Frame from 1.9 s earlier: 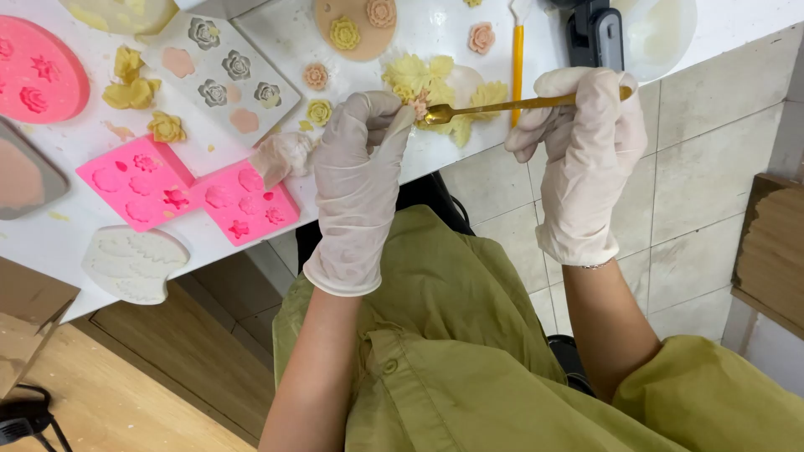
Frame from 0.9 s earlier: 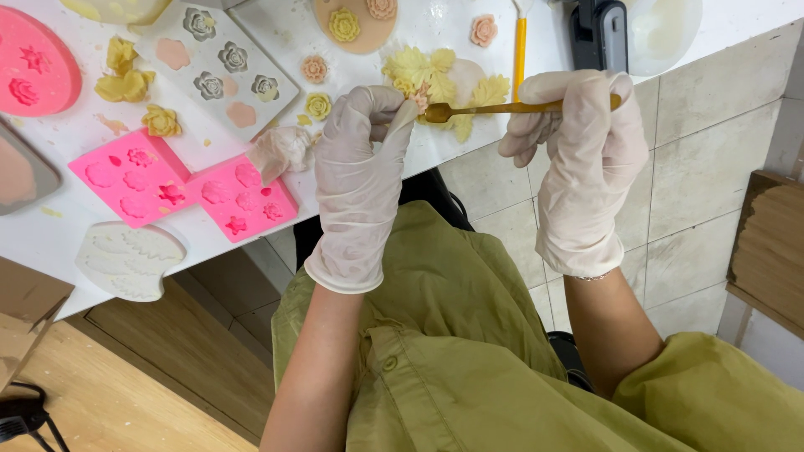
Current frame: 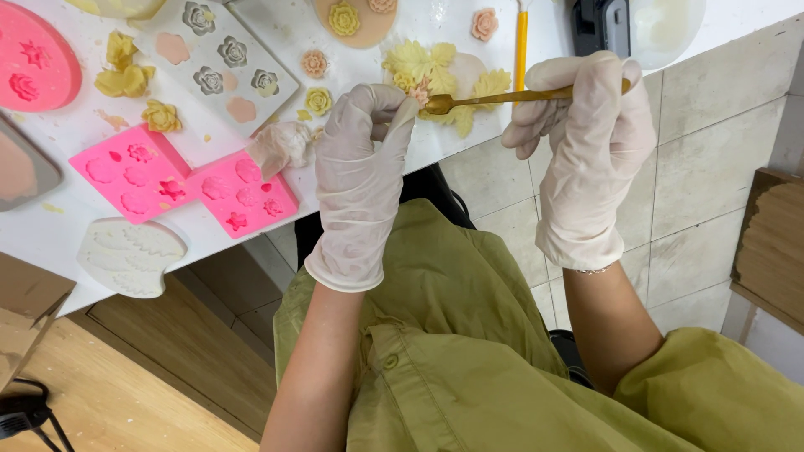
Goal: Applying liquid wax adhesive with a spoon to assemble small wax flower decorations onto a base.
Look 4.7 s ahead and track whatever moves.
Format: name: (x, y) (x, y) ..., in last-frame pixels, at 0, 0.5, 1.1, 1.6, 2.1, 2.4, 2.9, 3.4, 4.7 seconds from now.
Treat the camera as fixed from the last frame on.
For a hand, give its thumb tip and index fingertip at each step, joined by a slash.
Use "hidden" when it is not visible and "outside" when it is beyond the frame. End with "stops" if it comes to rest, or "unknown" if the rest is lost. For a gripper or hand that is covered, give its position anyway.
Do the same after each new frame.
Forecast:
long gold spoon: (525, 95) (561, 111) (744, 156) (759, 259) outside hidden hidden hidden hidden
pink wax blossom: (421, 90) (423, 95) (381, 105) stops
pink wax rose: (484, 24) (484, 24) (484, 24) (484, 24) (484, 24) (484, 24) (484, 24) (484, 24) (430, 72)
yellow craft tool with white tips: (520, 60) (520, 60) (520, 60) (520, 60) (520, 60) (520, 60) (520, 60) (520, 60) (476, 85)
left hand: (418, 108)/(402, 105) (415, 117)/(400, 112) (332, 282)/(287, 245) (215, 367)/(158, 344) (97, 451)/(86, 439) outside (119, 397)/(87, 377) (338, 185)/(280, 125) (350, 187)/(319, 169)
right hand: (610, 77)/(542, 97) (680, 102)/(599, 112) outside outside outside outside outside (510, 71)/(501, 25) (430, 62)/(432, 51)

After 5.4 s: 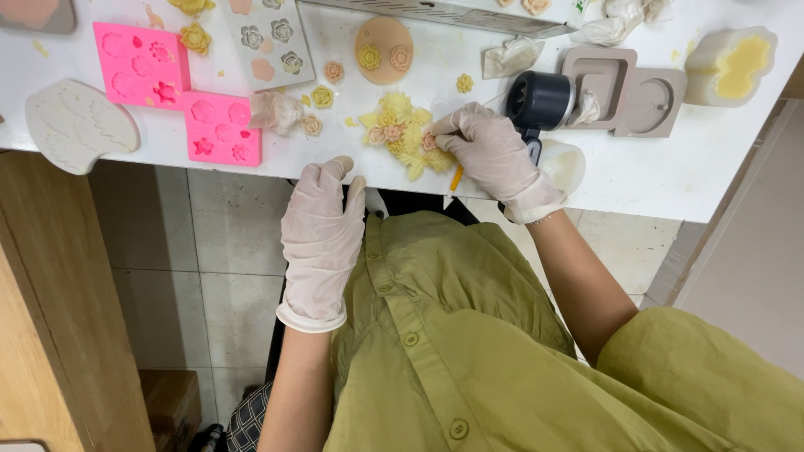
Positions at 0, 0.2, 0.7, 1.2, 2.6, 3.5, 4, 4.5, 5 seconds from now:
tiny yellow wax flower: (465, 83) (465, 83) (465, 83) (465, 83) (428, 143) (430, 136) (430, 125) (427, 130) hidden
right hand: (441, 142)/(436, 133) (441, 140)/(432, 133) (455, 139)/(429, 137) (485, 100)/(483, 87) (424, 155)/(425, 137) (424, 149)/(426, 126) (429, 135)/(432, 107) (426, 142)/(425, 112) (451, 135)/(452, 110)

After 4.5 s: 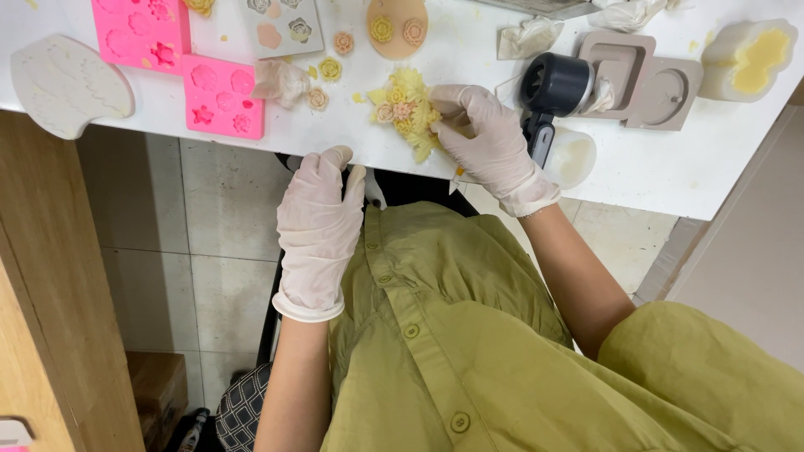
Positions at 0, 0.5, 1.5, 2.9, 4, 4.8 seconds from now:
yellow wax rose: (329, 69) (329, 69) (334, 70) (450, 116) stops
small pale peach wax rose: (317, 99) (317, 99) (317, 99) (317, 99) (461, 97) (459, 85)
left hand: (359, 172)/(345, 153) (355, 170)/(340, 149) (348, 81)/(323, 69) (322, 139)/(308, 110) (434, 110)/(456, 76) (377, 92)/(358, 56)
right hand: (435, 128)/(436, 97) (462, 122)/(466, 95) (521, 119)/(521, 104) (461, 107)/(460, 108) (469, 94)/(466, 83) (457, 85)/(460, 76)

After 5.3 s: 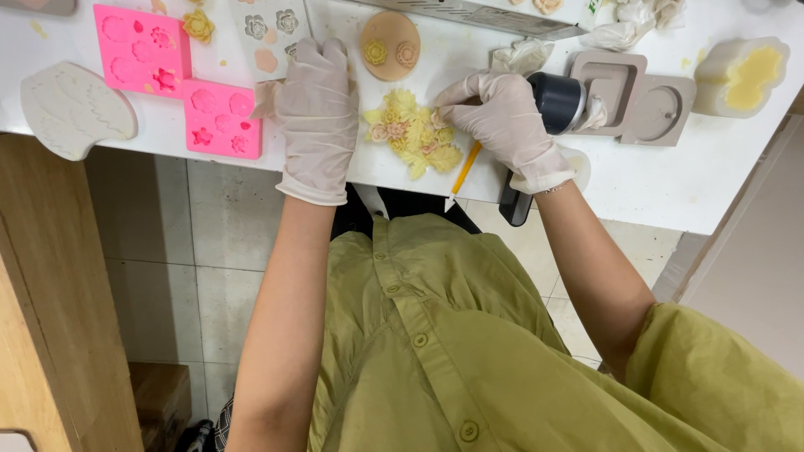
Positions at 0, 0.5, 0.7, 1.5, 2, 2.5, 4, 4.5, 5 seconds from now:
small round peach wax flower: (363, 87) (385, 103) (415, 119) hidden hidden hidden hidden hidden hidden
left hand: (344, 78)/(336, 59) (394, 118)/(384, 83) (421, 135)/(412, 100) (438, 149)/(440, 135) (437, 156)/(433, 116) (392, 189)/(382, 146) (415, 149)/(407, 117) (402, 147)/(390, 115) (389, 84)/(369, 55)
right hand: (444, 113)/(440, 105) (441, 115)/(440, 106) (441, 115)/(439, 106) (455, 97)/(452, 87) (460, 109)/(453, 96) (448, 118)/(439, 114) (440, 111)/(427, 107) (441, 112)/(430, 105) (458, 99)/(451, 88)

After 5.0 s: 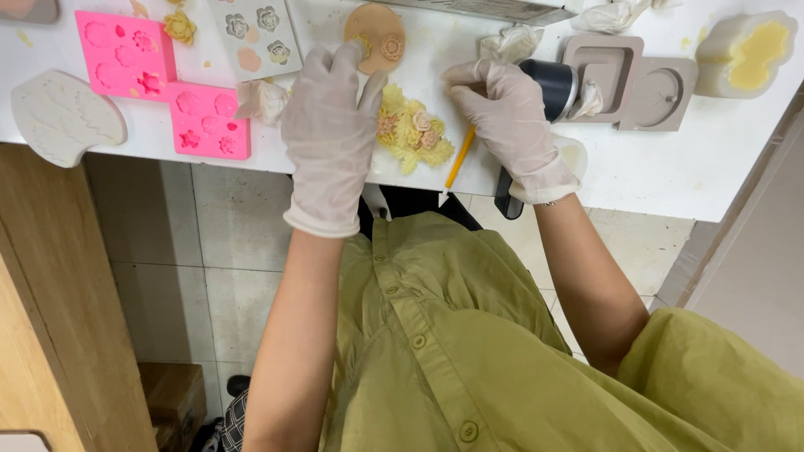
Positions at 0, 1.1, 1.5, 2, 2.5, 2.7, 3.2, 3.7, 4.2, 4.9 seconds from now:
yellow wax rose: (362, 48) (350, 82) (330, 128) stops
peach wax rose: (392, 46) (402, 50) (422, 67) (410, 118) (408, 117) (410, 107) (429, 105) (434, 101) (437, 97) (463, 114)
left hand: (383, 80)/(361, 51) (362, 94)/(342, 66) (343, 137)/(323, 113) (338, 138)/(321, 112) (337, 137)/(321, 111) (337, 136)/(320, 113) (336, 137)/(320, 113) (339, 136)/(320, 112) stops
right hand: (456, 93)/(448, 82) (403, 67)/(405, 39) (421, 83)/(432, 65) (412, 131)/(419, 108) (410, 131)/(418, 107) (412, 119)/(422, 97) (415, 120)/(429, 82) (413, 116)/(433, 93) (442, 97)/(437, 85) (460, 121)/(471, 115)

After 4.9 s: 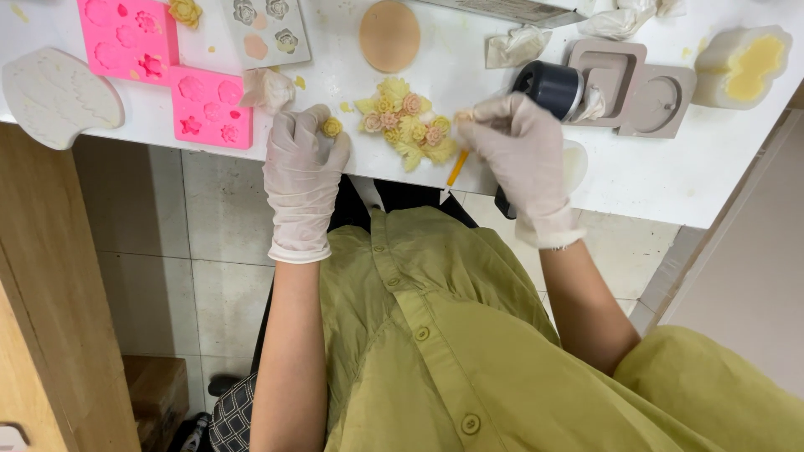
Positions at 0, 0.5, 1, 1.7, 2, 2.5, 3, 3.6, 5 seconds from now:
peach wax rose: (464, 118) (425, 161) (422, 158) (426, 157) (424, 155) (414, 156) hidden hidden hidden
left hand: (343, 140)/(323, 112) (400, 180)/(390, 167) (415, 169)/(409, 166) (414, 168)/(407, 168) (412, 168)/(406, 169) (328, 197)/(305, 178) (194, 247)/(170, 222) outside outside
right hand: (460, 124)/(471, 119) (430, 167)/(429, 164) (430, 165)/(432, 161) (441, 168)/(440, 161) (435, 171)/(434, 156) (436, 118)/(448, 96) (424, 103)/(431, 89) (503, 156)/(509, 154) unknown

